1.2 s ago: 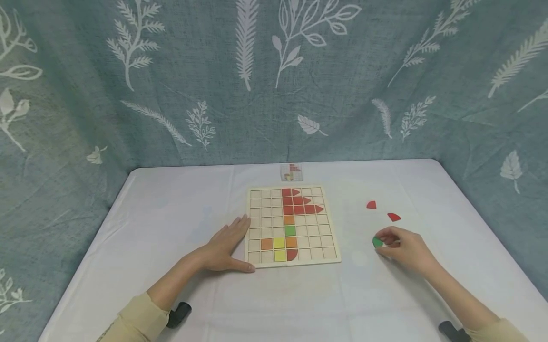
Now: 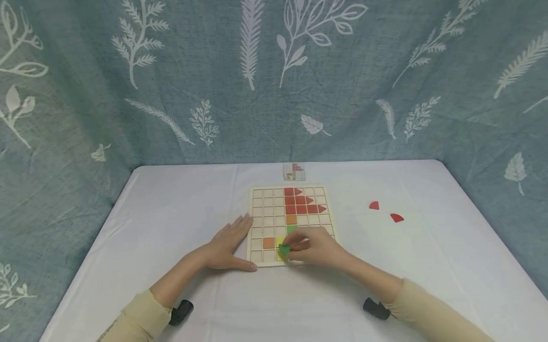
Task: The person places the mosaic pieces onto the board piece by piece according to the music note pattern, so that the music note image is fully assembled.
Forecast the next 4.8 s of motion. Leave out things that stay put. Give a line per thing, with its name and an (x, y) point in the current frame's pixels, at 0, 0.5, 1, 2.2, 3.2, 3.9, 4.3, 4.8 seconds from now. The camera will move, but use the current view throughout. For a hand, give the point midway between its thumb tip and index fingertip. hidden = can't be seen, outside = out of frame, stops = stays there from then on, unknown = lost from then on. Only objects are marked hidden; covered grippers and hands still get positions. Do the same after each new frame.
green quarter-circle piece: (283, 251) (269, 256) stops
red quarter-circle piece: (396, 218) (396, 218) (396, 218) (397, 216) (369, 211) (310, 218) (284, 227) (280, 229)
right hand: (274, 249) (259, 257) (261, 255) (381, 214) (356, 211) (297, 219) (271, 227) (267, 228)

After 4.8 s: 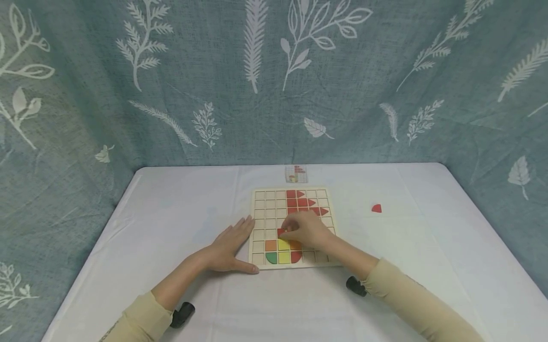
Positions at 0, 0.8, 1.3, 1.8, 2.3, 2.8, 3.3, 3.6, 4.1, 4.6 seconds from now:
red quarter-circle piece: (377, 208) (377, 208) (378, 208) (376, 209) (368, 207) (333, 210) (290, 223) (274, 232) stops
right hand: (269, 232) (324, 209) (364, 202) (364, 204) (358, 205) (323, 208) (280, 221) (264, 230) stops

